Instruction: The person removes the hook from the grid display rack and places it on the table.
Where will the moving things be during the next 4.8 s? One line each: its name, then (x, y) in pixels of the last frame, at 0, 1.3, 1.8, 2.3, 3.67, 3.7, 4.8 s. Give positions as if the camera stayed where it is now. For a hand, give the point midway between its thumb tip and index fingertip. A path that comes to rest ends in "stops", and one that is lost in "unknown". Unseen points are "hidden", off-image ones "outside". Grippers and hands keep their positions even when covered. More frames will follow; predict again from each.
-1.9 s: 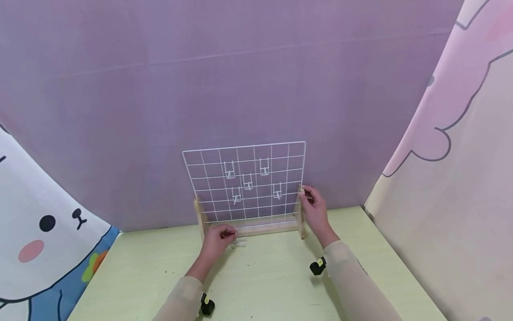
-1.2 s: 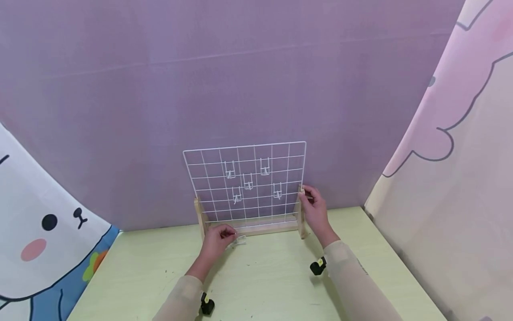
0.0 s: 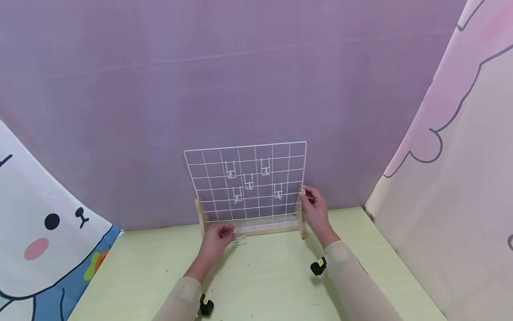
left hand: (233, 233) (232, 219) (233, 211) (234, 205) (236, 204) (236, 204) (231, 202)

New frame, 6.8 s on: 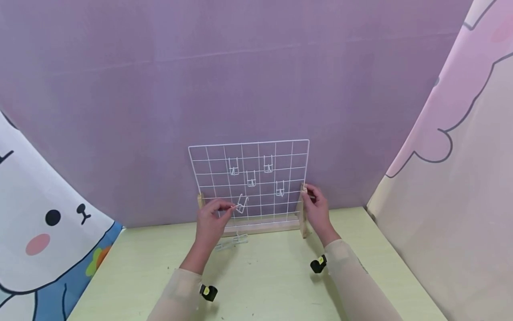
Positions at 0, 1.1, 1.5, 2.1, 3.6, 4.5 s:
white wire hook: (241, 204) (250, 213) (250, 216) (251, 222) (258, 231) (258, 236)
left hand: (234, 208) (243, 216) (244, 219) (246, 222) (253, 232) (253, 233)

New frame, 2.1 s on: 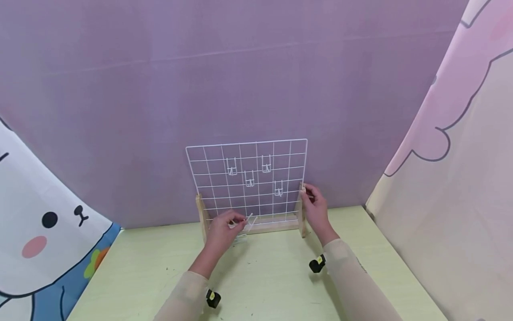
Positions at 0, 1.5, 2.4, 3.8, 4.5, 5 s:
white wire hook: (249, 222) (256, 231) (256, 236) (256, 240) stops
left hand: (245, 222) (252, 232) (252, 233) (252, 235) (252, 234) (251, 231)

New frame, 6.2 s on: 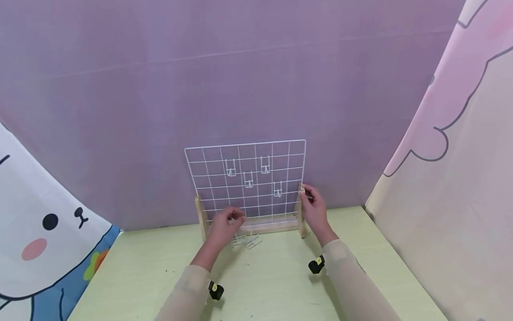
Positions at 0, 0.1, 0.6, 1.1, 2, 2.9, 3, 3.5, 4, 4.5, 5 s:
white wire hook: (231, 169) (231, 169) (231, 169) (231, 169) (231, 169) (230, 169) (230, 169) (229, 167) (230, 166) (230, 172) (231, 180)
left hand: (243, 217) (242, 214) (232, 197) (228, 182) (230, 175) (227, 174) (226, 174) (225, 171) (224, 171) (223, 176) (223, 184)

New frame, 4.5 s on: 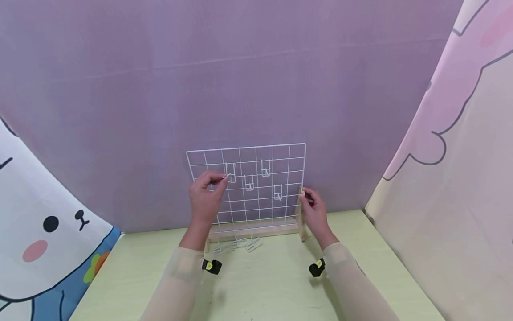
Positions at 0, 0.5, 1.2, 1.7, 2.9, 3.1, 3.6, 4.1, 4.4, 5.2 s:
white wire hook: (231, 175) (232, 183) (234, 193) (236, 200) (250, 215) (252, 217) (256, 219) (260, 221) (262, 224) (264, 228)
left hand: (224, 178) (224, 187) (227, 196) (229, 203) (245, 217) (247, 219) (252, 220) (255, 223) (256, 224) (260, 229)

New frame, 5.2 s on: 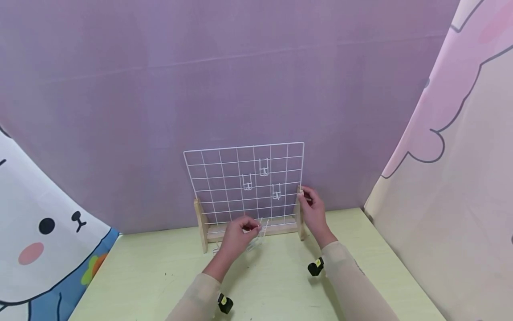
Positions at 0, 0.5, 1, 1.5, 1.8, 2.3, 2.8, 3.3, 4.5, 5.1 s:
white wire hook: (263, 227) (265, 230) (267, 233) (268, 237) (268, 238) (268, 241) (268, 243) (268, 243) stops
left hand: (259, 229) (261, 232) (263, 233) stops

